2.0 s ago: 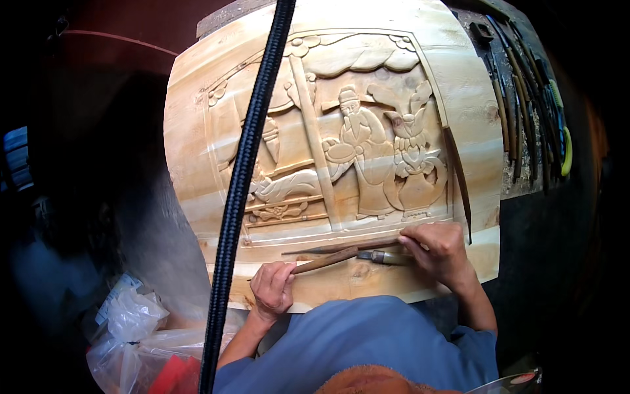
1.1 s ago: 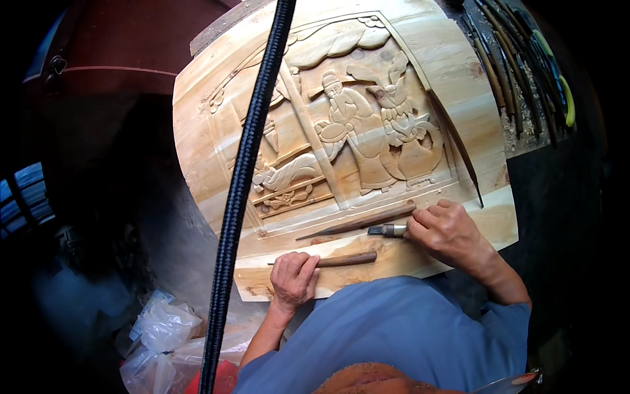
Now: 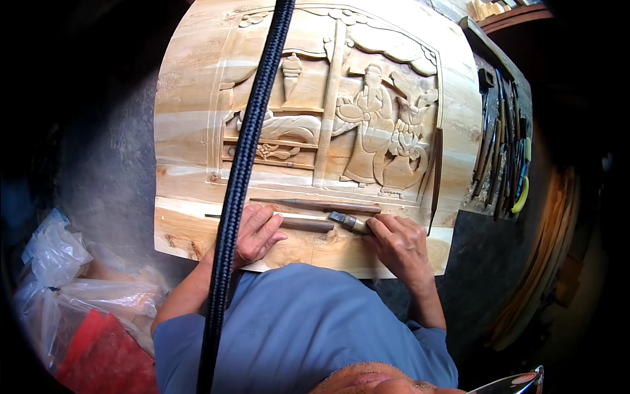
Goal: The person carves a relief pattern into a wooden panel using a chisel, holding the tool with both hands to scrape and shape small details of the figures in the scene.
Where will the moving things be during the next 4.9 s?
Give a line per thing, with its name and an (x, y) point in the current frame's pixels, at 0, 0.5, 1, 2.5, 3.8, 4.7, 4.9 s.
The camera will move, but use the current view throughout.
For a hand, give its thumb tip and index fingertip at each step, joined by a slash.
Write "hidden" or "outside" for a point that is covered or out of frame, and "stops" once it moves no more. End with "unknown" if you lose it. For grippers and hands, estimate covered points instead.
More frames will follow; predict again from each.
flat chisel with yellowish handle: (362, 227) (362, 227) (361, 228) (384, 193) (523, 106) (491, 117) (435, 129)
left hand: (285, 236)/(279, 217) (284, 235)/(278, 218) (284, 234)/(278, 216) (319, 204)/(329, 189) (363, 149)/(364, 135) (370, 155)/(375, 136) (392, 167)/(398, 133)
right hand: (371, 241)/(374, 225) (371, 242)/(372, 226) (370, 239)/(375, 229) (384, 208)/(375, 197) (529, 97)/(516, 99) (502, 118)/(488, 109) (440, 129)/(432, 113)

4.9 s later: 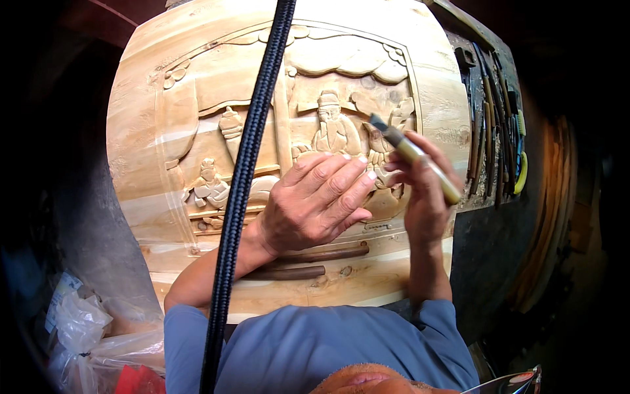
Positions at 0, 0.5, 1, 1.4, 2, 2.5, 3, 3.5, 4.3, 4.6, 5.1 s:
flat chisel with yellowish handle: (414, 157) (384, 160) (383, 159) (382, 159) (384, 159) (383, 158) (377, 162) (386, 152) (382, 157) stops
left hand: (370, 212)/(370, 174) (362, 215)/(365, 154) (360, 212)/(364, 149) (362, 209)/(361, 147) (364, 209)/(362, 147) (362, 209)/(359, 145) (362, 205)/(354, 143) (363, 201)/(364, 146) (364, 201)/(364, 151) (360, 206)/(363, 148) (364, 203)/(362, 150)
right hand: (421, 154)/(409, 132) (385, 164)/(383, 138) (379, 159)/(381, 136) (375, 156)/(378, 135) (376, 156)/(380, 134) (372, 155)/(378, 133) (360, 154)/(372, 134) (371, 151)/(384, 127) (375, 161)/(381, 134) stops

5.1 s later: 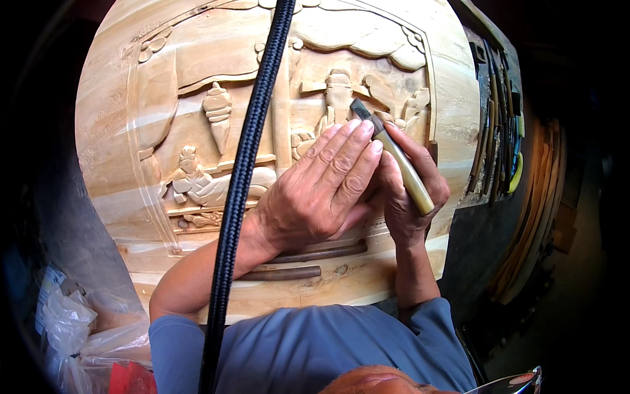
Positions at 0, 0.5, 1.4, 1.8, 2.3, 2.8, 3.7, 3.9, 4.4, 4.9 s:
flat chisel with yellowish handle: (394, 154) (398, 154) (391, 156) (396, 158) (417, 162) (400, 160) (396, 157) (396, 156) (385, 156) (417, 159)
left hand: (369, 200)/(375, 142) (369, 200)/(380, 146) (368, 196)/(370, 141) (360, 185)/(370, 156) (355, 187)/(363, 125) (360, 193)/(372, 164) (356, 185)/(365, 148) (353, 184)/(362, 145) (351, 177)/(355, 144) (348, 185)/(361, 120)
right hand: (381, 153)/(393, 126) (387, 154)/(399, 128) (377, 150)/(389, 126) (393, 158)/(395, 129) (432, 168)/(414, 137) (400, 165)/(398, 136) (390, 152)/(390, 130) (386, 149)/(389, 127) (362, 138)/(379, 125) (414, 161)/(416, 136)

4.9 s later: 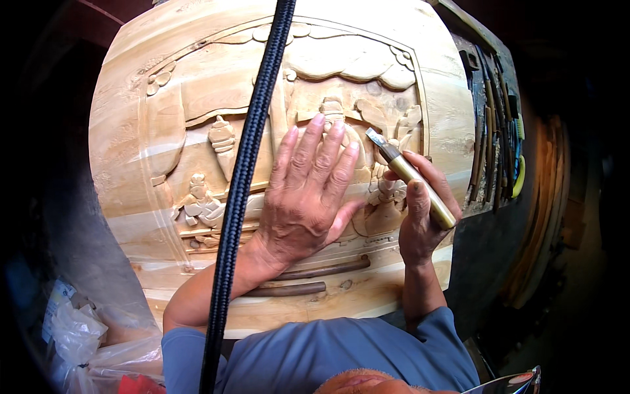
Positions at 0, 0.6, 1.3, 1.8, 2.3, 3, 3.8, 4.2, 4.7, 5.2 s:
flat chisel with yellowish handle: (411, 176) (452, 162) (433, 96) (413, 118) (404, 117) (396, 112) hidden hidden (277, 142) (280, 138)
left hand: (348, 204)/(355, 143) (357, 213)/(353, 199) (355, 222)/(307, 129) (366, 214)/(356, 182) (355, 198)/(347, 171) (358, 197)/(350, 168) (344, 192)/(344, 164) (254, 271)/(263, 130) (296, 222)/(274, 106) (316, 219)/(274, 104)
right hand: (407, 178)/(409, 153) (472, 150)/(450, 139) (497, 47)/(396, 80) (484, 78)/(410, 117) (492, 80)/(415, 114) (473, 61)/(400, 104) (469, 79)/(420, 96) (208, 148)/(231, 124) (200, 147)/(230, 146) (210, 126)/(243, 141)

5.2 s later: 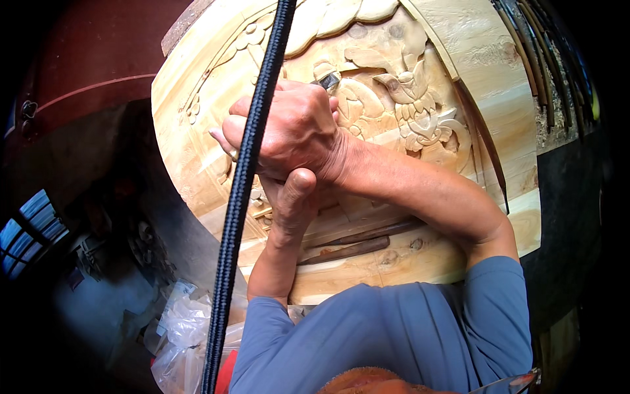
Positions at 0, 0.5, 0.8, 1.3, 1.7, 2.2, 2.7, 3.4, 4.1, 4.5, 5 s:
flat chisel with yellowish handle: (280, 119) (285, 115) (284, 114) (285, 111) (288, 108) (290, 109) (289, 103) (293, 104) (426, 35) (400, 37) (394, 40)
left hand: (301, 181)/(276, 91) (311, 192)/(267, 94) (309, 197)/(262, 97) (296, 194)/(260, 103) (315, 199)/(260, 97) (307, 195)/(258, 98) (316, 199)/(263, 94) (317, 195)/(267, 92) (407, 168)/(392, 137) (410, 158)/(385, 95) (411, 160)/(388, 92)
right hand: (227, 133)/(254, 134) (228, 130)/(257, 131) (225, 129)/(255, 131) (227, 125)/(246, 125) (227, 123)/(245, 124) (221, 119)/(255, 123) (226, 118)/(252, 121) (227, 116)/(252, 119) outside/(472, 19) outside/(442, 17) outside/(433, 16)

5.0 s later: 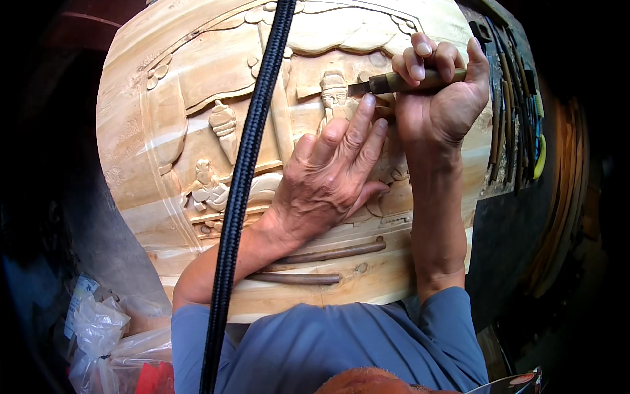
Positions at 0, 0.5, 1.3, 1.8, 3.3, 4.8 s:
flat chisel with yellowish handle: (407, 82) (404, 81) (403, 81) (400, 81) (410, 220) (281, 139)
left hand: (373, 189)/(378, 123) (373, 189)/(376, 123) (374, 186)/(373, 124) (373, 185)/(373, 122) (355, 190)/(370, 172) (276, 243)/(284, 123)
right hand: (476, 46)/(452, 78) (472, 46)/(449, 76) (470, 44)/(446, 77) (462, 43)/(441, 76) (444, 272)/(405, 196) (227, 165)/(251, 152)

